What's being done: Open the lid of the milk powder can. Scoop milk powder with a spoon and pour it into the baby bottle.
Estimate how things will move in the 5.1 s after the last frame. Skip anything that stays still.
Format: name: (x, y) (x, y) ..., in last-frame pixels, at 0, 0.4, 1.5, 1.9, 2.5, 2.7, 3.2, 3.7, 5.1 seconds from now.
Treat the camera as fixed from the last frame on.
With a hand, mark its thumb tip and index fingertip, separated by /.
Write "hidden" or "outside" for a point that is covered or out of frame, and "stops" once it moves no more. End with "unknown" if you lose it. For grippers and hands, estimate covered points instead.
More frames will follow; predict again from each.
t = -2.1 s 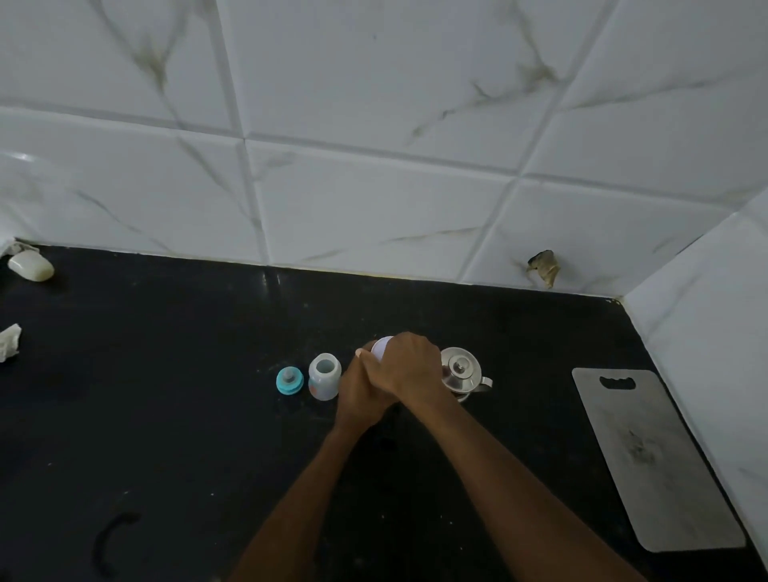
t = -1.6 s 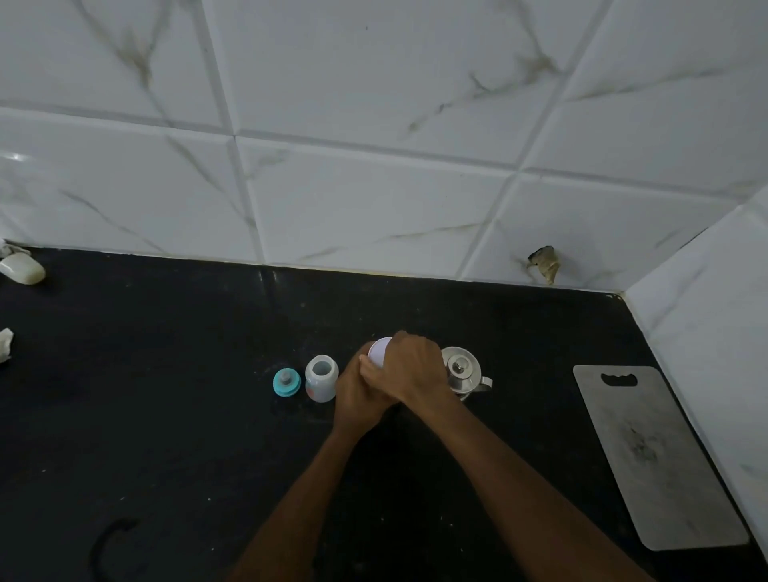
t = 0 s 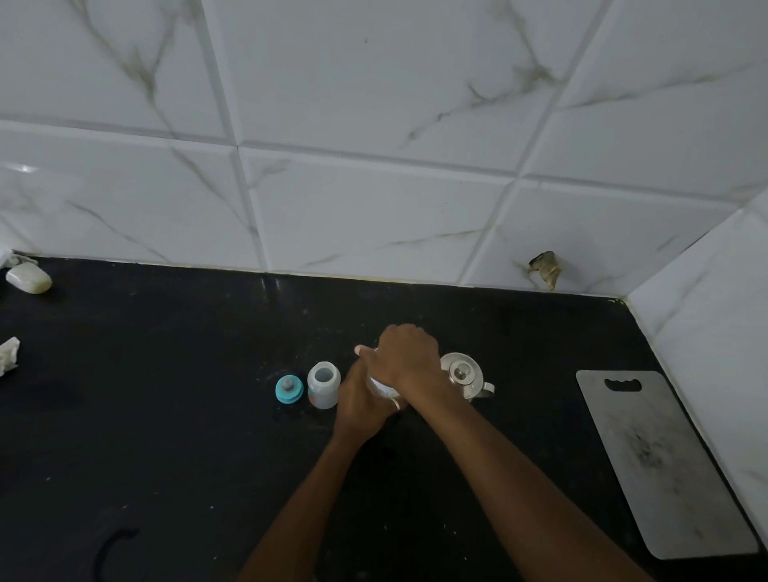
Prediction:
clear jar of milk powder: hidden (382, 386) (379, 373) (394, 376) (397, 377) (397, 378) (398, 383) (394, 367) (400, 364)
round lavender lid: (385, 380) (379, 376) (398, 376) (446, 439) (450, 462) (454, 463) (454, 469) stops
light green measuring scoop: hidden hidden hidden (400, 371) (400, 371) (400, 371) (400, 371) (398, 345) (397, 348)
left hand: (402, 391)/(385, 361) (399, 398)/(386, 362) (388, 390)/(387, 352) (416, 401)/(388, 356) (417, 401)/(388, 355) (421, 402)/(388, 354) (417, 407)/(391, 360) (397, 396)/(373, 329) (401, 394)/(382, 329)
right hand: (359, 344)/(390, 348) (377, 392)/(366, 349) (389, 396)/(392, 344) (430, 458)/(455, 414) (427, 473)/(463, 429) (427, 460)/(468, 428) (432, 401)/(432, 390) (424, 356)/(414, 339) (414, 369)/(401, 364)

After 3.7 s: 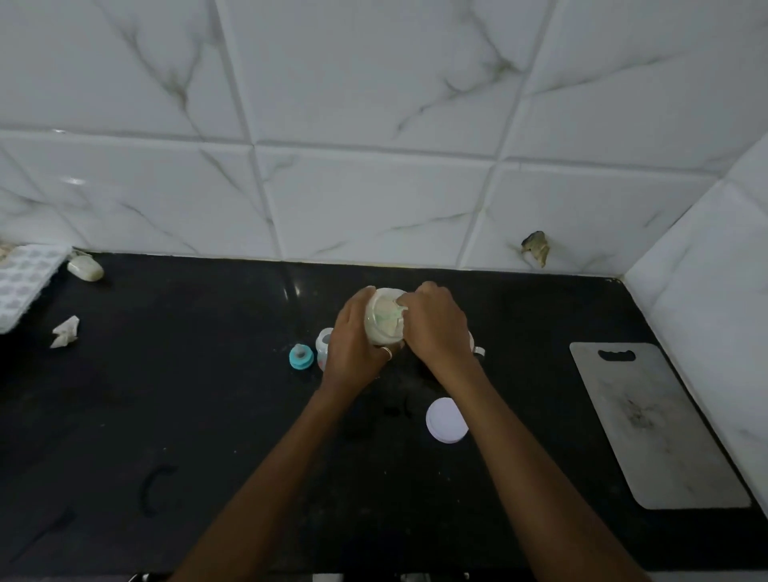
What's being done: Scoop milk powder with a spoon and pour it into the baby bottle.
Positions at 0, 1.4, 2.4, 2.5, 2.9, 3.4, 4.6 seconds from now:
clear jar of milk powder: (384, 319) (389, 317) (389, 315) (392, 317) (389, 322) (391, 336) (388, 343)
light green measuring scoop: (395, 314) (394, 316) (401, 311) (400, 310) (415, 309) (429, 316) (387, 310)
left hand: (390, 350)/(368, 292) (395, 349)/(375, 291) (396, 346)/(366, 287) (398, 348)/(369, 289) (412, 342)/(379, 309) (414, 357)/(381, 325) (338, 363)/(314, 329)
right hand: (412, 313)/(404, 300) (404, 324)/(393, 321) (431, 315)/(426, 310) (431, 315)/(426, 309) (445, 323)/(438, 315) (457, 330)/(453, 317) (407, 316)/(404, 309)

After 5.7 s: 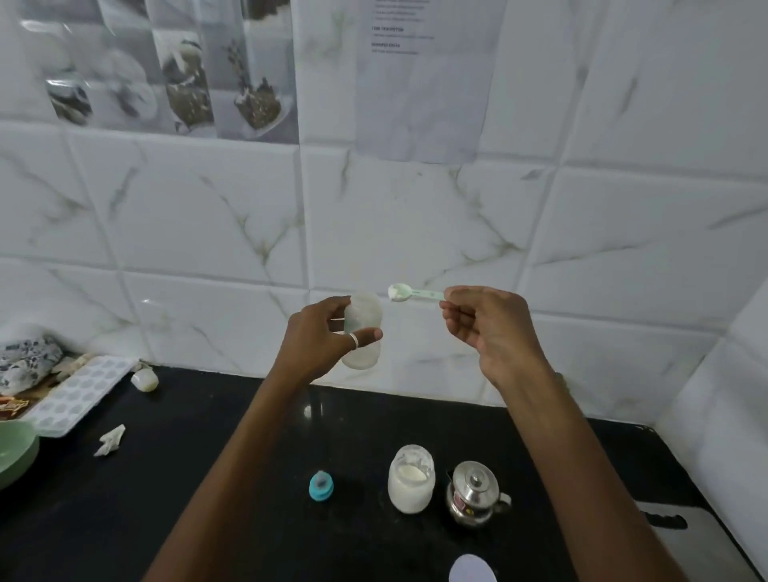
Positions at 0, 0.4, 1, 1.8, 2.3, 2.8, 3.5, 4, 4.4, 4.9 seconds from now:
light green measuring scoop: (415, 293) (399, 287) (394, 302) (383, 303) (385, 304) (392, 303) (434, 386) (415, 463) (416, 465) (418, 468)
translucent baby bottle: (362, 331) (365, 338) (372, 343) (367, 343) (368, 345) (371, 350) (374, 387) (366, 413) (366, 417) (387, 414)
left hand: (377, 334)/(358, 301) (387, 342)/(366, 302) (394, 343)/(366, 306) (391, 340)/(363, 305) (391, 343)/(362, 308) (392, 350)/(365, 315) (387, 397)/(367, 363) (376, 425)/(358, 391) (378, 433)/(362, 399) (396, 430)/(382, 395)
right hand: (450, 299)/(446, 296) (440, 287)/(435, 283) (426, 300)/(421, 292) (425, 320)/(411, 308) (426, 323)/(415, 309) (430, 313)/(427, 302) (460, 401)/(457, 393) (432, 451)/(422, 453) (420, 463)/(413, 462) (449, 433)/(458, 455)

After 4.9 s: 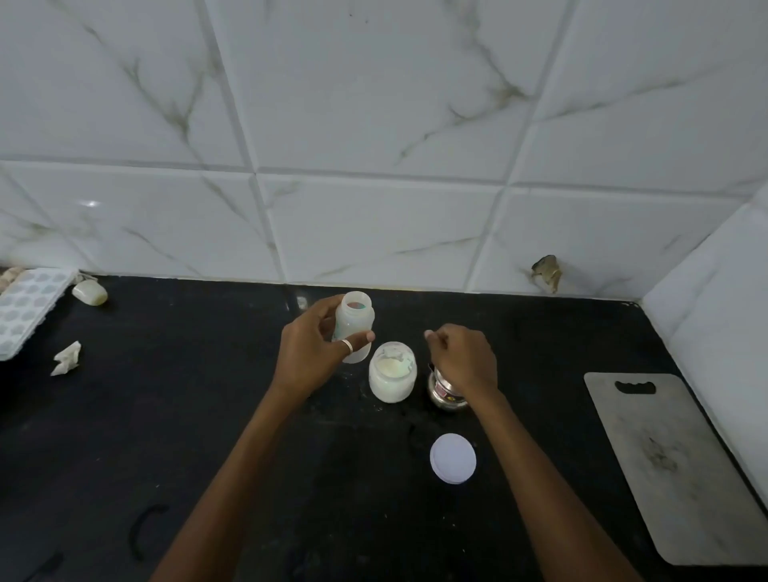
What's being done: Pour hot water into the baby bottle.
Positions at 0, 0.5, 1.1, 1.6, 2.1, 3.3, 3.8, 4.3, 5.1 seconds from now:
translucent baby bottle: (353, 326) (399, 345) (388, 365) (387, 363) (389, 335) (354, 189) (353, 190) (353, 193) (347, 197)
small steel kettle: (448, 386) (448, 386) (460, 381) (459, 380) (477, 336) (484, 110) (480, 81) (478, 63) (473, 51)
left hand: (370, 337)/(352, 299) (416, 356)/(398, 318) (406, 376)/(385, 337) (405, 375)/(383, 335) (409, 347)/(388, 303) (385, 181)/(337, 115) (382, 186)/(335, 118) (382, 187)/(338, 121) (375, 195)/(332, 128)
right hand: (431, 331)/(441, 352) (490, 366)/(491, 395) (483, 373)/(479, 394) (483, 364)/(489, 391) (513, 310)/(511, 343) (540, 12)/(568, 30) outside outside outside

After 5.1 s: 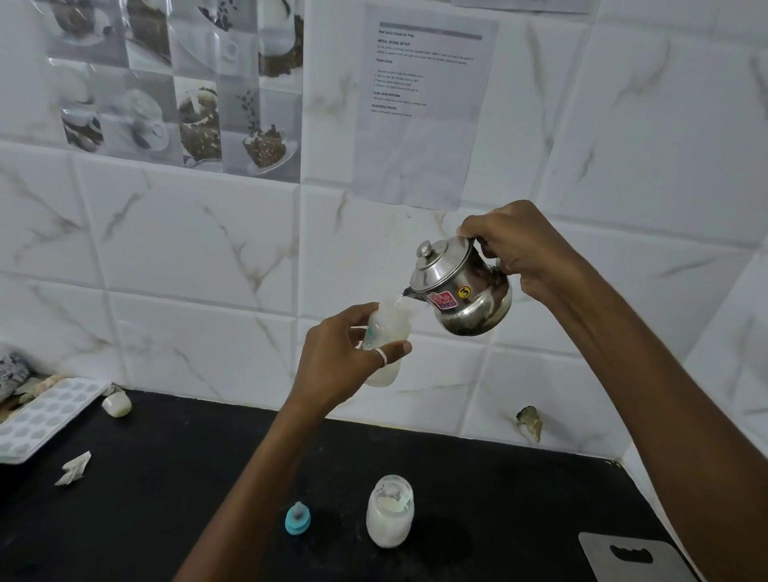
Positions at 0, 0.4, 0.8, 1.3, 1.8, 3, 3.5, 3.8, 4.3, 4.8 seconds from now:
translucent baby bottle: (386, 343) (385, 344) (384, 343) (383, 341) (383, 343) (385, 342) (385, 342) (385, 342) (393, 338) (402, 339)
small steel kettle: (461, 287) (460, 286) (460, 285) (461, 283) (462, 283) (462, 287) (462, 288) (457, 294) (455, 310) (466, 327)
left hand: (405, 344)/(381, 304) (402, 343)/(378, 304) (401, 343)/(375, 303) (401, 341)/(375, 301) (403, 342)/(375, 301) (404, 343)/(378, 303) (404, 342)/(380, 303) (405, 339)/(379, 301) (412, 335)/(385, 298) (423, 339)/(396, 303)
right hand: (462, 234)/(484, 234) (460, 233)/(484, 230) (459, 231)/(479, 228) (461, 229)/(490, 226) (462, 229)/(491, 223) (462, 236)/(485, 232) (465, 235)/(492, 233) (470, 246)/(489, 246) (482, 277)/(498, 280) (492, 298)/(507, 303)

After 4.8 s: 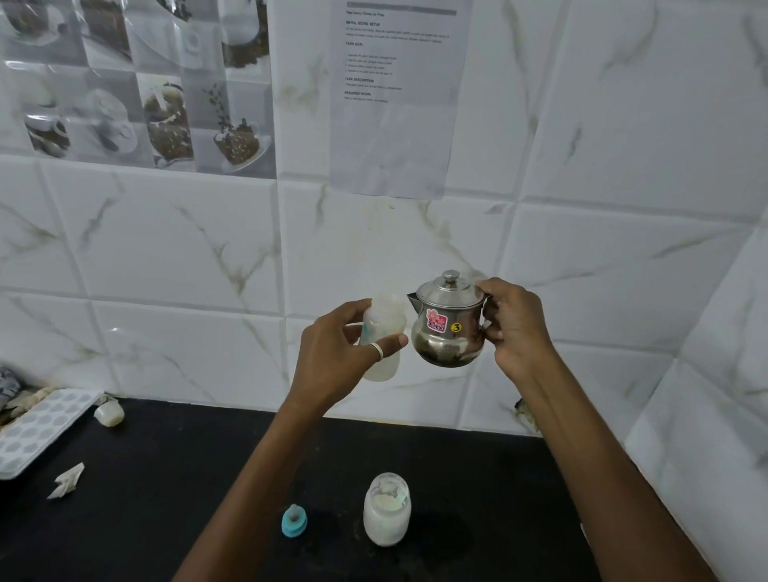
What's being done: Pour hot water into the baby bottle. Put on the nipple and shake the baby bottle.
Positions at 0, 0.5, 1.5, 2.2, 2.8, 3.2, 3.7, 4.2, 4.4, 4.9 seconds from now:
translucent baby bottle: (383, 337) (396, 373) (409, 446) (413, 453) (385, 461) (279, 460) (215, 477) (220, 471) (221, 473) (273, 439)
small steel kettle: (448, 322) (476, 395) (458, 507) (458, 514) (450, 513) stops
bottle nipple with blue ring: (293, 521) (293, 521) (293, 521) (293, 521) (293, 521) (293, 521) (293, 521) (288, 520) (290, 520) (343, 415)
left hand: (403, 336)/(375, 300) (417, 378)/(391, 339) (425, 459)/(402, 422) (428, 468)/(406, 429) (404, 477)/(380, 432) (298, 473)/(276, 429) (228, 490)/(219, 450) (232, 485)/(222, 446) (234, 487)/(224, 446) (292, 451)/(277, 411)
right hand: (477, 290)/(491, 294) (500, 373)/(501, 377) (477, 503)/(475, 502) (484, 495)/(482, 510) (433, 478)/(448, 464) (325, 508)/(349, 457) (280, 533)/(299, 485) (287, 532)/(293, 498) (291, 529)/(295, 495) (339, 427)/(347, 389)

